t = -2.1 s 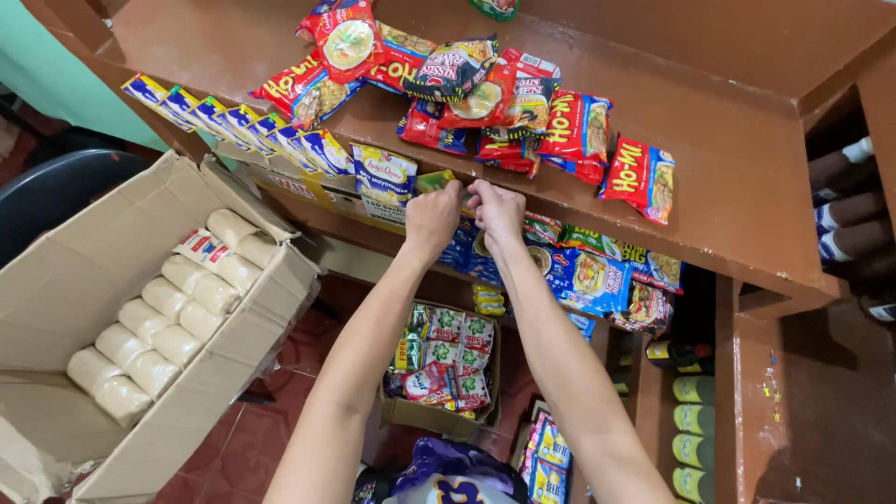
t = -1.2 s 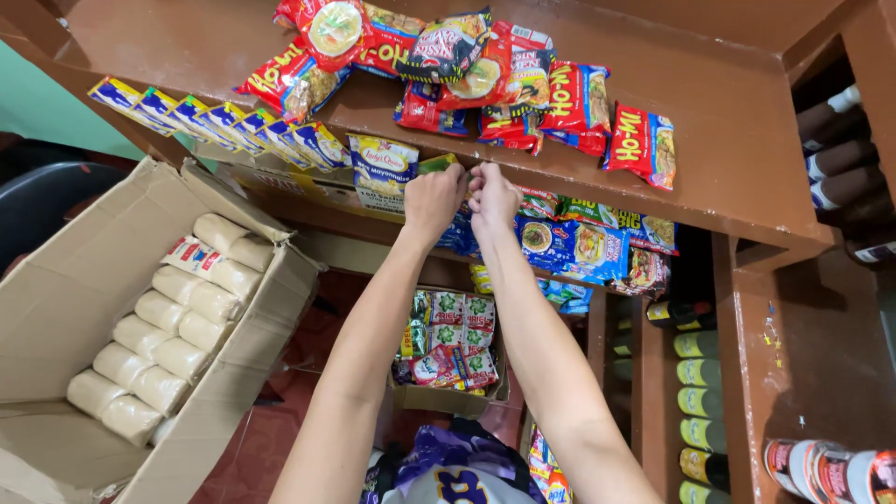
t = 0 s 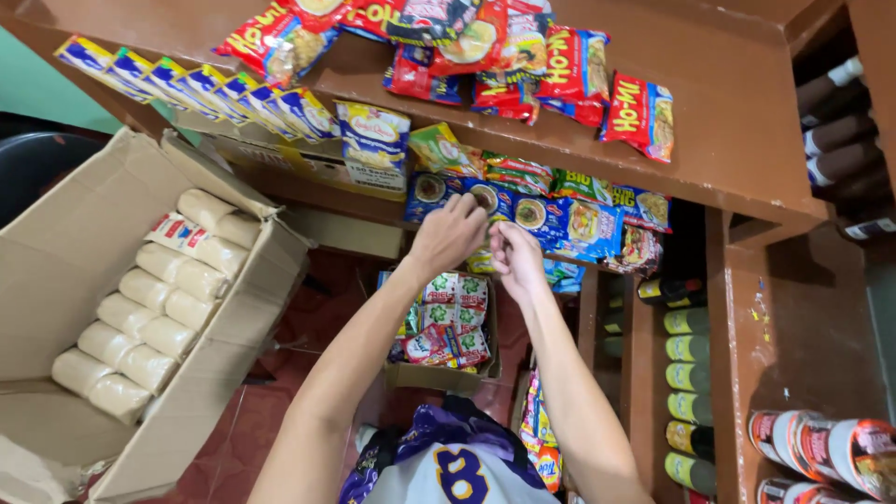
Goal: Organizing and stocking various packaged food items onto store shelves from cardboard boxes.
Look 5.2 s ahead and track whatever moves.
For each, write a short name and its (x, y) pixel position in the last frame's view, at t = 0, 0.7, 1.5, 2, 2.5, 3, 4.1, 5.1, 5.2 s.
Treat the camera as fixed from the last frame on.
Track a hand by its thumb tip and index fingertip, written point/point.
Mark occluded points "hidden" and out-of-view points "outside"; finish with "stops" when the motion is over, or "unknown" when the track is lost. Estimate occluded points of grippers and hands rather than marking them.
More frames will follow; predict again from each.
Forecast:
green and yellow sachet: hidden (665, 275) (677, 288) (526, 269) (323, 308) (173, 337) (207, 418) (203, 413) (204, 407)
left hand: (483, 226)/(477, 220) (653, 263)/(646, 260) (660, 269)/(648, 272) (498, 260)/(493, 254) (324, 311)/(318, 289) (156, 343)/(159, 332) (200, 437)/(202, 439) (204, 434)/(210, 427) (198, 420)/(196, 408)
right hand: (504, 225)/(495, 232) (707, 308)/(703, 311) (750, 321)/(761, 322) (543, 269)/(537, 270) (338, 304)/(335, 288) (195, 331)/(192, 320) (218, 405)/(221, 403) (220, 386)/(215, 393) (207, 375)/(195, 386)

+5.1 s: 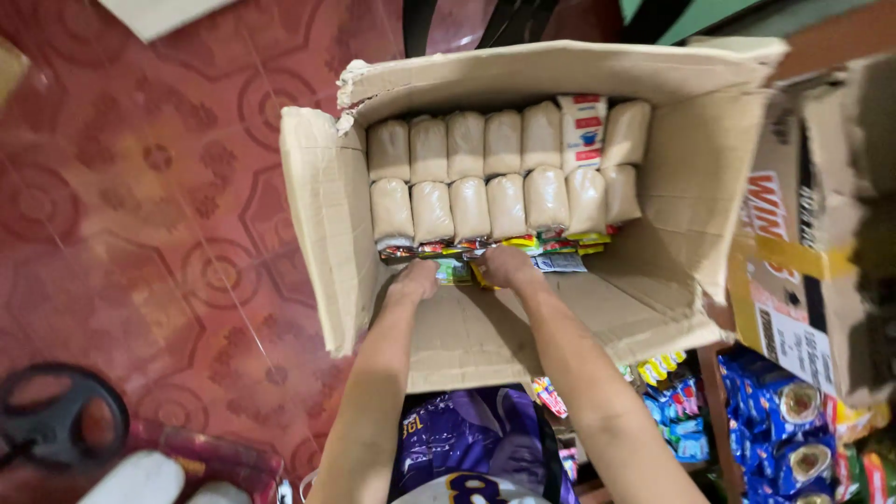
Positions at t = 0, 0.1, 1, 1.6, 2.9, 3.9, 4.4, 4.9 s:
left hand: (433, 282)/(435, 275) (452, 280)/(453, 263) (766, 348)/(770, 331) outside outside outside outside outside
right hand: (490, 276)/(474, 267) (504, 270)/(481, 260) (822, 420)/(831, 408) outside outside outside outside outside

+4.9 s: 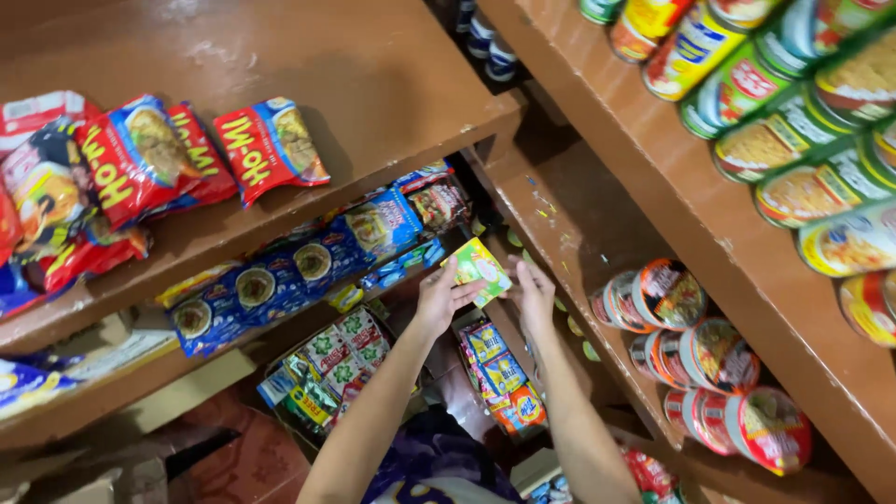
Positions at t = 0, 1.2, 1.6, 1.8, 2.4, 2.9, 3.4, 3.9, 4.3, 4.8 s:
green and yellow sachet: (479, 272) outside outside outside outside outside outside outside outside hidden
left hand: (451, 258)/(468, 263) outside outside outside outside outside outside outside outside outside
right hand: (521, 264)/(511, 258) outside outside outside outside outside outside outside outside outside

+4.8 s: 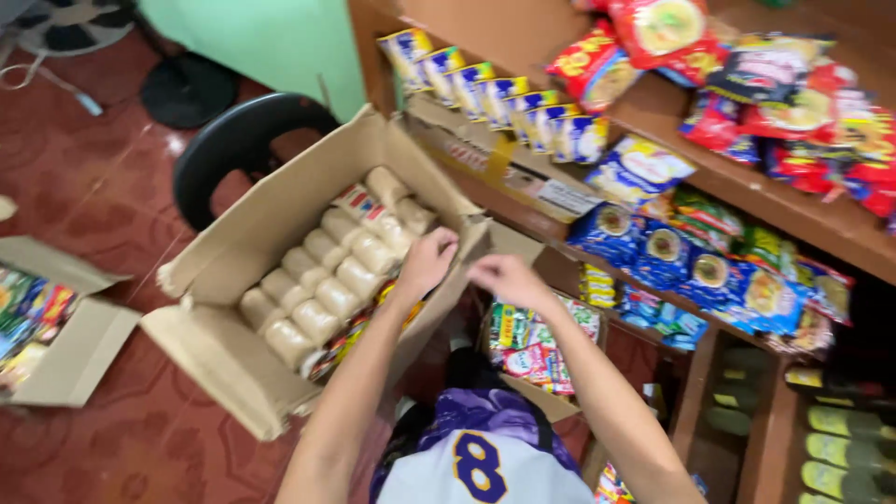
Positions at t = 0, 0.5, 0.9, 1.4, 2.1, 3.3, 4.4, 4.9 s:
Lady's Choice mayonnaise pouch: (638, 171) (650, 173) (647, 173) (662, 195) (615, 286) (885, 488) (801, 411) (617, 347)
Lady's Choice mayonnaise pouch: hidden hidden hidden hidden hidden hidden (798, 410) (671, 349)
left hand: (454, 246)/(454, 239) (616, 180)/(611, 156) (640, 162)/(621, 144) (638, 189)/(639, 179) (600, 261)/(593, 255) (858, 490)/(857, 481) (775, 396)/(761, 395) (612, 356)/(603, 342)
right hand: (474, 277)/(472, 278) (649, 172)/(636, 181) (659, 159)/(642, 176) (652, 196)/(633, 211) (634, 306)/(616, 318) outside (807, 420)/(793, 410) (689, 349)/(678, 341)

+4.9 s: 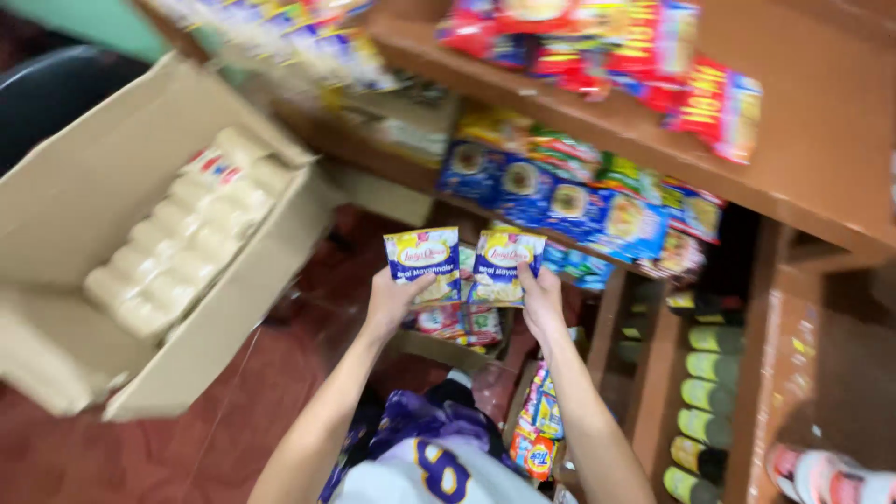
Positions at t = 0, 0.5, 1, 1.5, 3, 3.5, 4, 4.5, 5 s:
Lady's Choice mayonnaise pouch: (423, 265) (209, 284) (118, 329) (112, 332) (175, 351) (189, 364) (196, 367) (193, 364) (196, 329)
Lady's Choice mayonnaise pouch: (507, 266) (302, 262) (199, 261) hidden hidden hidden hidden hidden hidden
left hand: (431, 276)/(426, 264) (215, 297)/(217, 286) (126, 347)/(130, 344) (112, 345)/(114, 332) (159, 361)/(168, 355) (187, 387)/(191, 379) (178, 377)/(192, 379) (162, 383)/(174, 376) (199, 360)/(205, 346)
right hand: (522, 263)/(514, 257) (307, 269)/(299, 247) (200, 264)/(198, 254) (125, 324)/(126, 299) (193, 340)/(183, 338) (194, 368)/(191, 365) (207, 371)/(200, 360) (228, 356)/(218, 346) (213, 336)/(235, 322)

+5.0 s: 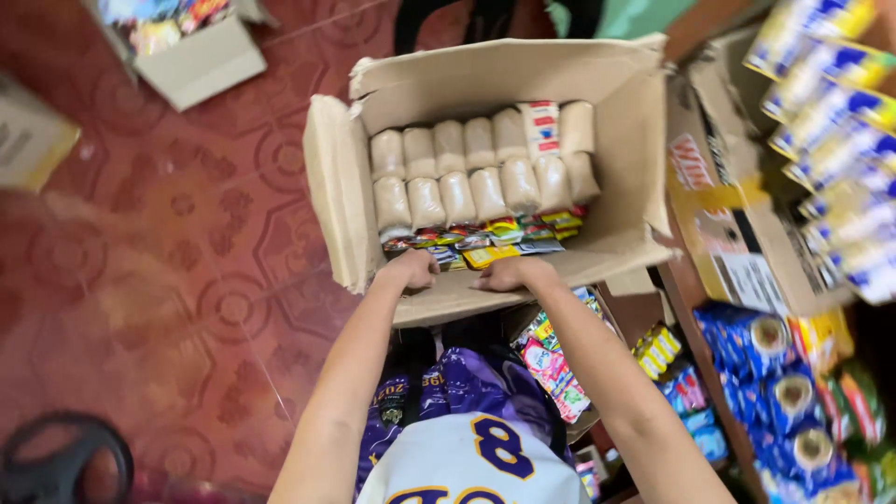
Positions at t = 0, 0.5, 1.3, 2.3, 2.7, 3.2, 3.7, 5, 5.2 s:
small blue and yellow sachet: outside outside outside outside (894, 192) (860, 208) (894, 340) outside outside
left hand: (430, 285)/(435, 273) (522, 238)/(526, 228) (782, 237)/(781, 218) (787, 223)/(796, 207) (798, 221)/(799, 222) (771, 224)/(771, 234) (829, 344)/(861, 326) outside outside
right hand: (472, 288)/(480, 281) (541, 305)/(539, 291) (846, 267)/(812, 265) outside/(890, 195) outside/(882, 204) (855, 240)/(834, 242) (846, 366)/(827, 367) outside outside

